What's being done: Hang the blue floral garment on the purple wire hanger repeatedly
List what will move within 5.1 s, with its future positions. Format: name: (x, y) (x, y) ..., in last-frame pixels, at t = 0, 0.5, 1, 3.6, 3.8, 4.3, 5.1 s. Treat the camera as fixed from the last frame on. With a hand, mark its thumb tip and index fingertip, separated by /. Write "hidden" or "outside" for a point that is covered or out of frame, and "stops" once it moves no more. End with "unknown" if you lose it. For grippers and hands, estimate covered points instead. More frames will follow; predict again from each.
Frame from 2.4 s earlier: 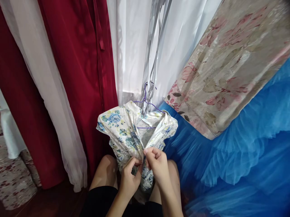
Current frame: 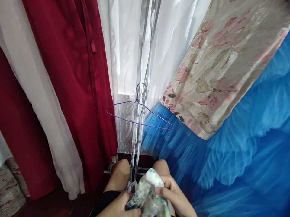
blue floral garment: (149, 195) (151, 154) (136, 144) (138, 153) (135, 153) (134, 154) (139, 145)
purple wire hanger: (138, 108) (138, 108) (138, 108) (143, 107) (145, 107) stops
left hand: (139, 204)/(139, 194) (128, 152)/(121, 157) (102, 121)/(104, 121) (115, 153)/(114, 151) (121, 157)/(120, 155) (110, 158)/(113, 160) (135, 172)/(134, 168)
right hand: (156, 188)/(154, 194) (164, 115)/(165, 116) (156, 117)/(152, 118) (185, 141)/(179, 142) (171, 171)/(166, 175) (152, 165)/(152, 178) (142, 170)/(139, 180)

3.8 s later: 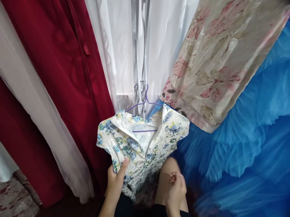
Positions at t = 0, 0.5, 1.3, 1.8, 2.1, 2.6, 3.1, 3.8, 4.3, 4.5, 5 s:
blue floral garment: (140, 154) (139, 156) (143, 146) (140, 146) (143, 147) (144, 144) (149, 141) (162, 177) (170, 195) (161, 173) (138, 145)
left hand: (126, 160)/(125, 157) (115, 162)/(119, 163) (143, 174)/(141, 169) (147, 179)/(150, 181) (148, 180)/(150, 182) (143, 112)/(144, 116) (108, 135)/(106, 139) (158, 165)/(161, 166) (147, 196)/(143, 192) (123, 159)/(118, 160) (113, 115)/(115, 116)
right hand: (178, 168)/(174, 172) (159, 164)/(160, 178) (149, 172)/(147, 182) (150, 122)/(151, 128) (150, 115)/(148, 121) (148, 124)/(150, 132) (152, 145)/(154, 153) (164, 164)/(156, 168) (190, 205)/(186, 191) (173, 146)/(174, 144) (156, 126)/(161, 131)

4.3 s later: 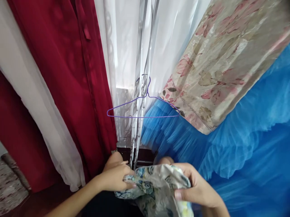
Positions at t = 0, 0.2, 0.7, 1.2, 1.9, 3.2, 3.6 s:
blue floral garment: (159, 190) (152, 168) (133, 140) (131, 145) (144, 148) (142, 140) (155, 144)
purple wire hanger: (146, 102) (146, 102) (146, 102) (146, 102) (147, 101) (144, 99) (166, 95)
left hand: (136, 188)/(133, 184) (116, 151)/(111, 152) (110, 107)/(112, 108) (125, 104)/(121, 107) (125, 104)/(120, 106) (109, 105)/(108, 111) (120, 112)/(125, 96)
right hand: (178, 200)/(175, 187) (167, 143)/(169, 141) (153, 122)/(157, 128) (153, 129)/(157, 135) (179, 133)/(193, 116) (185, 121)/(171, 126) (203, 140)/(198, 135)

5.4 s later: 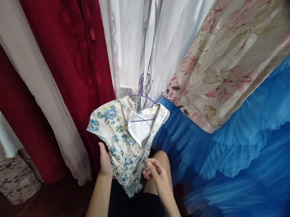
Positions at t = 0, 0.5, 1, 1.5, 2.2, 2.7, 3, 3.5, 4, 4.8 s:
blue floral garment: (127, 142) (128, 140) (137, 136) (135, 131) (135, 134) (136, 134) (136, 131) (144, 170) (165, 183) (142, 142)
right hand: (148, 162)/(144, 163) (147, 158)/(146, 164) (143, 165)/(145, 171) (140, 155)/(141, 162) (144, 111)/(144, 113) (136, 119)/(138, 123) (139, 129)/(141, 134) (141, 172)/(144, 159) (174, 158)/(170, 164) (158, 108)/(156, 106)

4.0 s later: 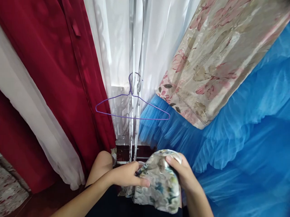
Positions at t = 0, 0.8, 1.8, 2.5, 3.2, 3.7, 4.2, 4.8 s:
blue floral garment: (158, 182) (135, 142) (136, 131) (80, 181) (137, 148) (130, 143) (139, 140) (137, 134)
purple wire hanger: (131, 102) (131, 102) (125, 90) (91, 127) (136, 100) (139, 99) stops
left hand: (149, 182)/(147, 175) (109, 133)/(105, 137) (115, 97)/(112, 100) (134, 106)/(135, 119) (120, 150)/(119, 145) (125, 166)/(119, 154) (131, 168)/(122, 159) (137, 169)/(141, 170)
right hand: (165, 157)/(162, 163) (150, 107)/(149, 105) (167, 93)/(163, 99) (151, 122)/(150, 127) (175, 115)/(171, 117) (148, 156)/(147, 162) (141, 159)/(141, 169) (139, 115)/(142, 127)

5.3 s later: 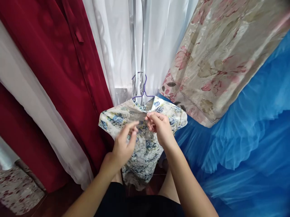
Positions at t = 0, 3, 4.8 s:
blue floral garment: (143, 137) (139, 158) (136, 141)
left hand: (136, 133)/(140, 123) (97, 134)/(96, 135) (114, 101)/(106, 113)
right hand: (148, 113)/(146, 121) (159, 140)/(159, 133) (178, 113)/(167, 119)

